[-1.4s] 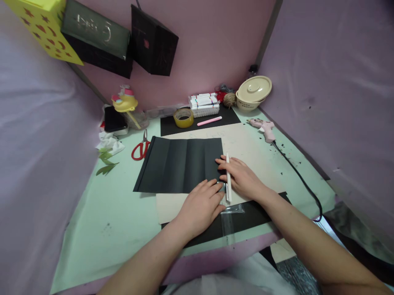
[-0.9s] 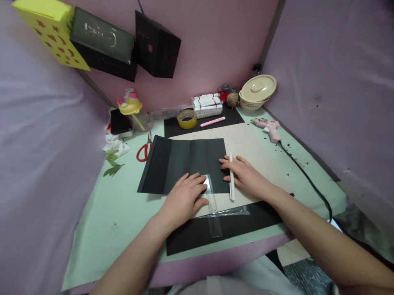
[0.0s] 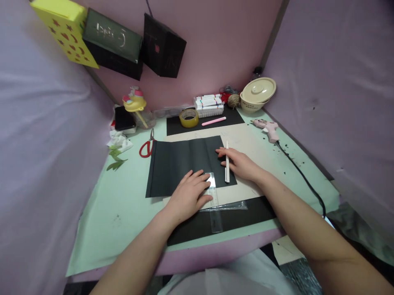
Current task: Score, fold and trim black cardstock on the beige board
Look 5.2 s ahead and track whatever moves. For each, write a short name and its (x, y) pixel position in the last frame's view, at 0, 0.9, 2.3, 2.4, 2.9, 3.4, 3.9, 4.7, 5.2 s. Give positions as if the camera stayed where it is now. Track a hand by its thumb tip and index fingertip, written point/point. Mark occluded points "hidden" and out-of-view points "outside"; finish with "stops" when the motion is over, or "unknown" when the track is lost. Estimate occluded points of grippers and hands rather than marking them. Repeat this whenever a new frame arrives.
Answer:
white pen: (227, 162) (230, 161) (230, 161) (230, 161) (230, 161) (241, 152) (249, 147) (228, 160) (228, 160)
left hand: (211, 197)/(212, 186) (215, 204)/(215, 192) stops
right hand: (223, 162)/(218, 159) (227, 157)/(220, 156) (226, 158)/(220, 156) (227, 157)/(220, 156) (227, 158)/(219, 155) (235, 143)/(231, 143) (230, 151)/(230, 156) (217, 166)/(221, 171) (216, 167)/(221, 172)

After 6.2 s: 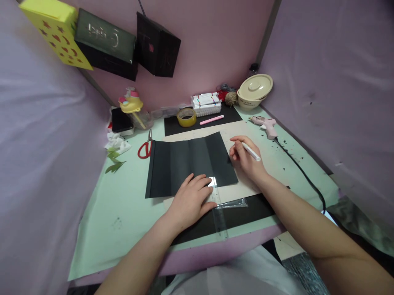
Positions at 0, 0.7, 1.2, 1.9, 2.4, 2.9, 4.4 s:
black cardstock sheet: (190, 165) (189, 165) (201, 159) stops
clear plastic ruler: (217, 206) (217, 206) (204, 202) (207, 202) (209, 203) stops
white pen: (248, 150) (235, 156) (242, 152) (228, 169) (220, 176) (221, 176) (221, 157)
left hand: (215, 204)/(214, 193) (216, 205)/(212, 194) (202, 198)/(201, 187) (203, 200)/(203, 189) (207, 201)/(207, 190) (208, 203)/(207, 191) (208, 203)/(207, 193)
right hand: (236, 140)/(231, 142) (225, 152)/(229, 151) (234, 151)/(238, 150) (223, 170)/(222, 167) (216, 180)/(213, 177) (215, 180)/(213, 177) (208, 168)/(211, 170)

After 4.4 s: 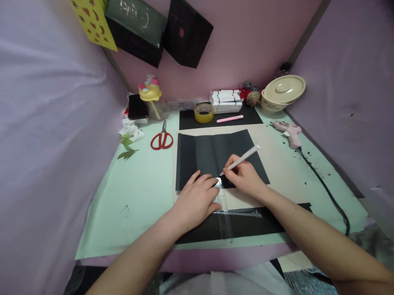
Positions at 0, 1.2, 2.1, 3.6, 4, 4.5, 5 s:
black cardstock sheet: (219, 158) (219, 158) (228, 156) stops
clear plastic ruler: (222, 207) (222, 208) (210, 205) stops
white pen: (240, 160) (241, 163) (235, 174) (225, 187) (225, 187) (250, 173) (226, 162)
left hand: (220, 206)/(219, 196) (220, 206)/(218, 196) (210, 202)/(206, 190) (209, 200)/(206, 194) stops
right hand: (224, 170)/(227, 172) (225, 170)/(229, 174) (227, 174)/(224, 167) (216, 187)/(212, 182) (216, 187)/(211, 181) (227, 167)/(217, 166) (213, 166)/(217, 173)

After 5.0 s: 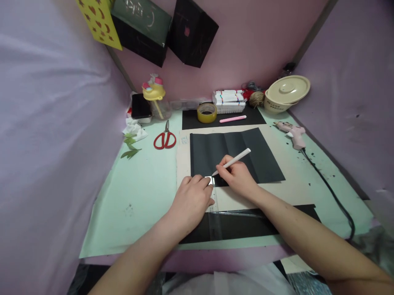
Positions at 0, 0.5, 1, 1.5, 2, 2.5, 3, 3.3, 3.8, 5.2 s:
clear plastic ruler: (213, 207) (213, 208) (211, 209) (195, 219) (194, 215) (187, 210) (190, 209) (192, 209) (190, 211) hidden
white pen: (231, 161) (231, 162) (239, 167) (234, 169) (233, 171) (221, 184) (212, 192) stops
left hand: (213, 197)/(212, 192) (212, 198)/(211, 193) (211, 206)/(209, 188) (191, 214)/(188, 196) (189, 221)/(192, 205) (189, 204)/(185, 188) (191, 202)/(184, 188) (194, 203)/(192, 180) (195, 208)/(195, 183) unknown
right hand: (218, 166)/(222, 172) (217, 166)/(222, 173) (222, 162)/(217, 163) (220, 167)/(216, 168) (219, 169)/(215, 168) (210, 182)/(202, 177) (204, 195)/(194, 185) stops

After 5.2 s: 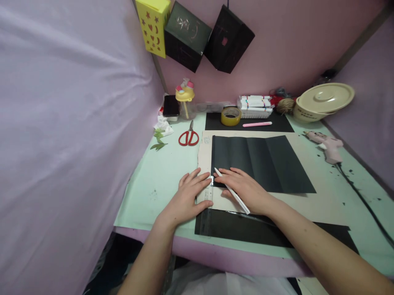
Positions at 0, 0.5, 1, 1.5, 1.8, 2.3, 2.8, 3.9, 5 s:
black cardstock sheet: (257, 164) (257, 164) (257, 164) (257, 164) (257, 164) (257, 164) (257, 164) (249, 159) (245, 162)
clear plastic ruler: hidden (208, 205) (207, 206) (207, 203) (206, 202) (207, 205) (211, 207) (178, 169) (196, 165)
white pen: (232, 191) (232, 191) (248, 182) (232, 159) (229, 162) (227, 163) (245, 166) (310, 154) hidden
right hand: (224, 192)/(214, 182) (223, 191)/(215, 182) (235, 179)/(226, 169) (217, 166)/(217, 171) (216, 168)/(216, 175) (216, 169)/(217, 175) (243, 156)/(237, 152) (296, 144)/(303, 147) (291, 148)/(289, 136)

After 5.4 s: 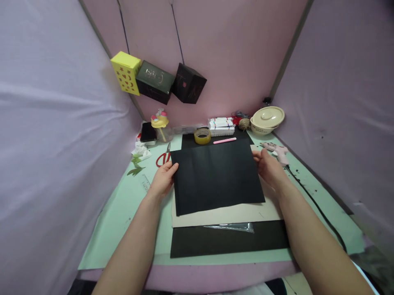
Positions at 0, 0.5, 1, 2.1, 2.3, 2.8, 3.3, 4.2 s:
black cardstock sheet: (217, 175) (218, 178) (242, 152) (220, 189) (220, 186) (221, 182) (215, 172) (214, 159)
left hand: (181, 164)/(183, 161) (176, 162)/(180, 162) (156, 166)/(157, 165) (178, 216)/(190, 209) (183, 206)/(186, 209) (183, 185)/(172, 200) (180, 173)/(169, 159) (181, 174)/(172, 156)
right hand: (256, 150)/(245, 156) (254, 156)/(259, 161) (289, 155)/(291, 153) (269, 208)/(257, 202) (264, 200)/(265, 206) (260, 180)/(272, 195) (248, 166)/(251, 172) (249, 167)/(251, 148)

